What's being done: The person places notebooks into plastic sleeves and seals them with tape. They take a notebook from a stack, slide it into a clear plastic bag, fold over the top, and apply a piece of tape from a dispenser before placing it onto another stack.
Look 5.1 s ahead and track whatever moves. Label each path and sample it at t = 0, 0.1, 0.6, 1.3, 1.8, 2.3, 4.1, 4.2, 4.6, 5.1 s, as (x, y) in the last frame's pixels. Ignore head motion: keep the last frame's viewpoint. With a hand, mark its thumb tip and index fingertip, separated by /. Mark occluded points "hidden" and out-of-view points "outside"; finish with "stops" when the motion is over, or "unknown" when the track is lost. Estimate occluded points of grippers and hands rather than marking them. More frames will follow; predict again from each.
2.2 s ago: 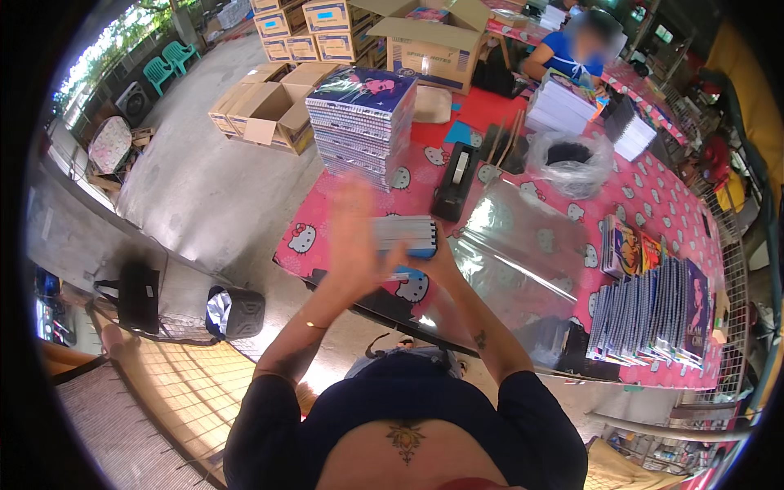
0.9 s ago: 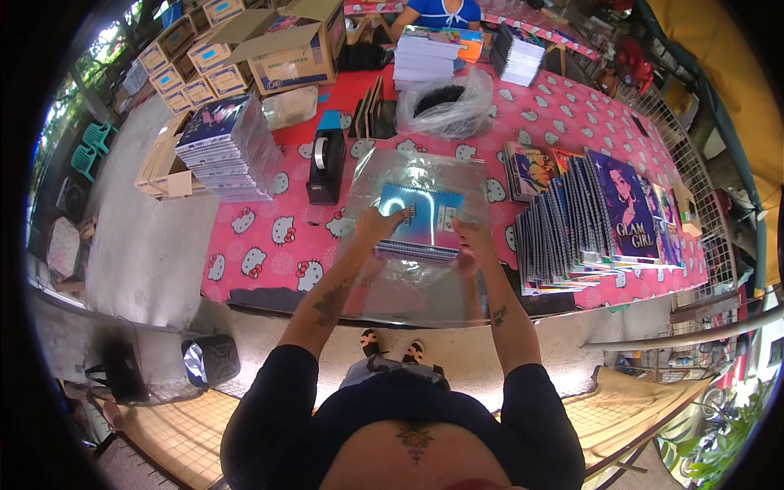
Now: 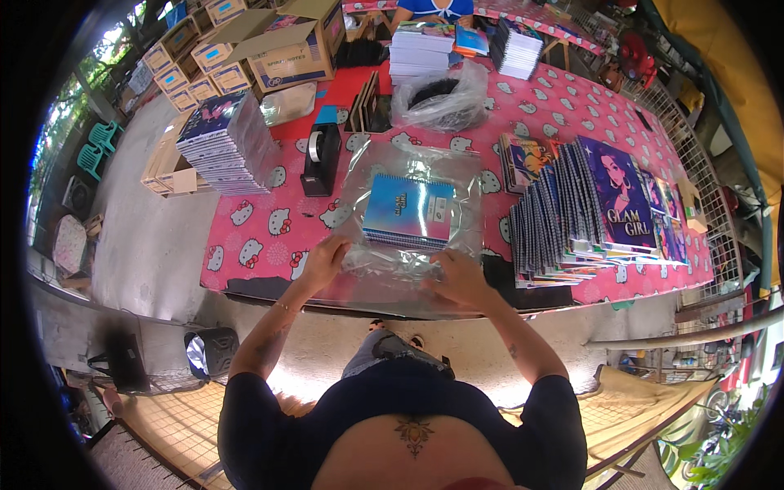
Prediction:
left hand: (346, 248)/(347, 242) (353, 219)/(353, 215) (350, 204)/(352, 204) (419, 167)/(419, 162) (415, 176)/(414, 171) (412, 218)/(414, 207) (321, 188)/(319, 183) (313, 182)/(312, 179) (304, 196)/(305, 198) (413, 217)/(397, 221)
right hand: (429, 273)/(436, 258) (448, 254)/(452, 240) (442, 248)/(448, 223) (390, 258)/(396, 232) (390, 256)/(396, 228) (391, 252)/(399, 225) (419, 252)/(426, 221) (418, 252)/(425, 220) (418, 252)/(424, 220) (414, 252)/(419, 223)

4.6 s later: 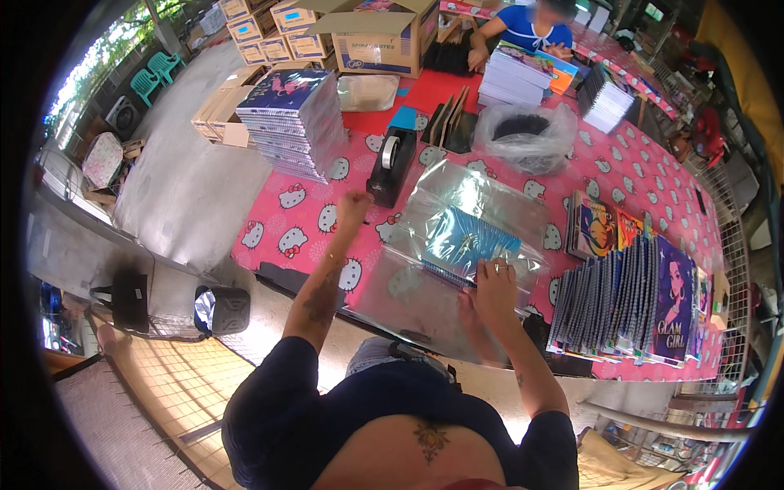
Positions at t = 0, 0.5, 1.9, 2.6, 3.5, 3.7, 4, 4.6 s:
bundle of Glam Girl spiral notebooks: (472, 249) (472, 249) (453, 236) (469, 237) (469, 237) (466, 239) (464, 242) (463, 235)
clear plastic wrapping sheet: (470, 245) (475, 250) (454, 224) (471, 222) (476, 223) (474, 229) (472, 238) (467, 231)
left hand: (368, 196)/(368, 198) (474, 254)/(456, 253) (376, 192)/(375, 197) (445, 184)/(450, 180) (484, 183)/(487, 151) (447, 229)/(465, 180) (453, 225)/(460, 210) (404, 177)/(398, 160)
right hand: (468, 291)/(484, 262) (464, 289)/(478, 264) (452, 218)/(459, 188) (513, 228)/(533, 204) (491, 205)/(488, 180) (484, 245)/(485, 204) (482, 233)/(486, 224) (489, 212)/(490, 201)

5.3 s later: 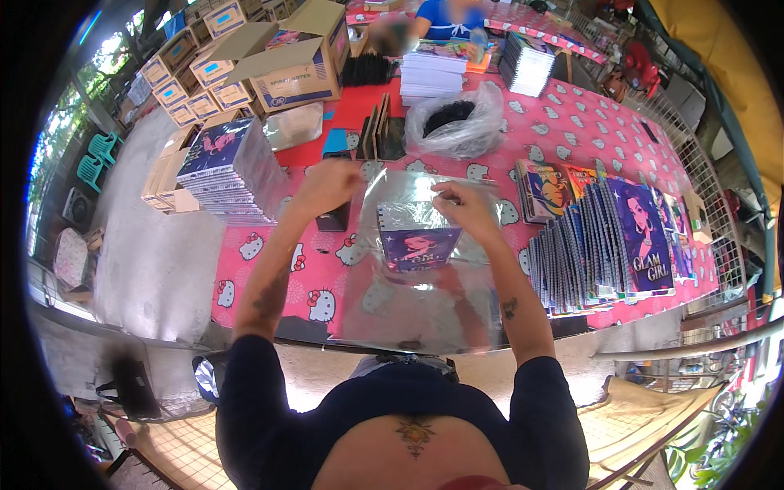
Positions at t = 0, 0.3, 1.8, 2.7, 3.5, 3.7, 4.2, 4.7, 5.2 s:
bundle of Glam Girl spiral notebooks: (418, 238) (410, 237) (423, 254) (429, 256) (429, 256) (429, 256) (429, 256) (429, 261) (431, 254)
clear plastic wrapping sheet: (418, 233) (409, 232) (427, 242) (429, 235) (435, 242) (423, 232) (425, 233) (428, 248) (431, 245)
left hand: (355, 185)/(354, 181) (405, 205)/(404, 211) (328, 196)/(328, 202) (394, 206)/(401, 198) (440, 237)/(449, 220) (403, 202)/(403, 182) (419, 218)/(422, 205) (413, 252)/(421, 230) (420, 226)/(416, 206)
right hand: (438, 202)/(436, 190) (423, 203)/(428, 176) (414, 235)/(417, 215) (445, 240)/(459, 201) (458, 199)/(457, 183) (426, 199)/(427, 177) (429, 178)/(429, 147) (443, 254)/(438, 232) (446, 226)/(448, 208)

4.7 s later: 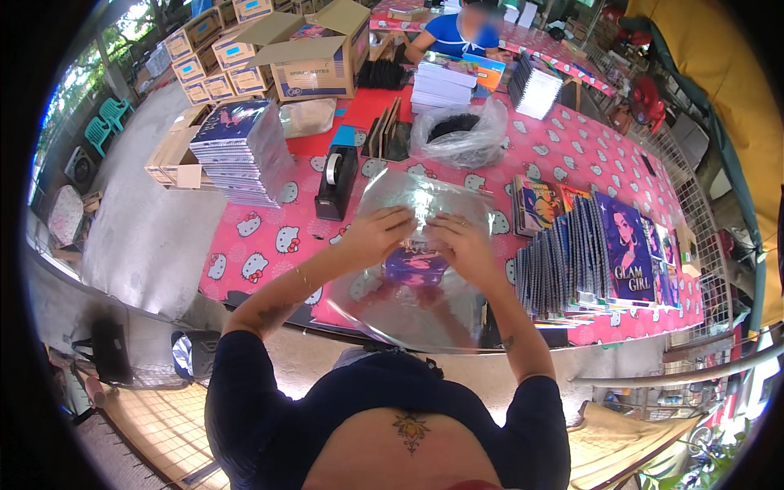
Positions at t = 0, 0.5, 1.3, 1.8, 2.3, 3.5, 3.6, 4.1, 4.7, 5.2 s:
bundle of Glam Girl spiral notebooks: (418, 255) (421, 251) (420, 249) (412, 251) (398, 209) (225, 108) stops
clear plastic wrapping sheet: (418, 247) (421, 246) (420, 244) (412, 248) (399, 207) (225, 108) stops
bundle of Glam Girl spiral notebooks: (626, 249) (626, 249) (626, 249) (626, 249) (626, 249) (626, 246) (628, 238) (383, 203) (264, 247) (269, 239)
left hand: (403, 244)/(414, 224) (413, 221)/(412, 203) (313, 214)/(313, 214) (412, 211)/(414, 211) (372, 222)/(357, 188) (594, 252)/(587, 248) (592, 253)/(586, 234) (350, 237)/(328, 189) (256, 266)/(240, 231) (279, 266)/(267, 213)
right hand: (432, 249)/(430, 228) (438, 224)/(441, 208) (438, 215)/(440, 207) (432, 216)/(437, 198) (438, 230)/(461, 182) (649, 233)/(649, 227) (658, 228)/(664, 211) (460, 215)/(445, 162) (275, 263)/(287, 215) (278, 262)/(289, 223)

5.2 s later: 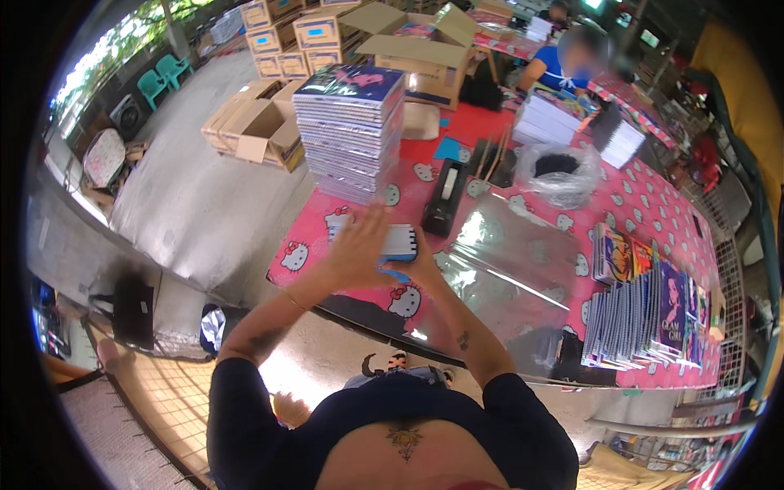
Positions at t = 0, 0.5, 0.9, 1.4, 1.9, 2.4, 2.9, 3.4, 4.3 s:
bundle of Glam Girl spiral notebooks: (382, 243) (466, 272) (514, 279) stops
clear plastic wrapping sheet: (505, 269) (505, 269) (505, 269) (511, 280) (515, 280) (513, 264) (512, 261) (519, 263) (521, 271)
left hand: (389, 273)/(389, 216) (451, 265)/(443, 248) (507, 269)/(481, 262) (447, 330)/(448, 323) (448, 315)/(447, 307) (466, 250)/(465, 253) (454, 247)/(452, 251) (515, 229)/(515, 226) (521, 250)/(529, 247)
right hand: (383, 267)/(398, 229) (502, 293)/(493, 279) (542, 291)/(536, 294) (510, 357)/(510, 349) (521, 346)/(524, 337) (550, 293)/(546, 293) (544, 296)/(556, 287) (485, 312)/(502, 286) (488, 309)/(505, 281)

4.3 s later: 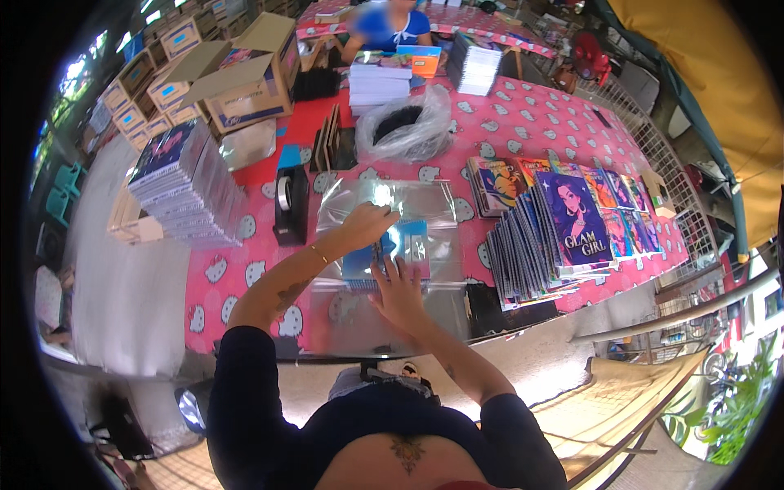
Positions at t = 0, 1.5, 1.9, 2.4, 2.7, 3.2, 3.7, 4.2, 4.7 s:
bundle of Glam Girl spiral notebooks: (386, 255) (386, 255) (386, 255) (386, 255) (383, 257) (374, 253) (357, 251) (355, 251) (373, 246)
clear plastic wrapping sheet: (386, 247) (381, 253) (384, 251) (386, 251) (384, 258) (371, 238) (353, 240) (353, 236) (372, 231)
left hand: (383, 225)/(390, 218) (281, 223)/(283, 224) (299, 248)/(297, 251) (387, 263)/(366, 267) (403, 289)/(395, 276) (302, 232)/(298, 223) (277, 241)/(277, 240) (327, 216)/(330, 196) (344, 215)/(347, 208)
right hand: (374, 297)/(375, 264) (403, 291)/(401, 262) (399, 289)/(399, 263) (393, 286)/(395, 263) (390, 239)/(393, 228) (424, 194)/(408, 193) (357, 247)/(355, 224) (331, 246)/(329, 215) (407, 246)/(405, 216)

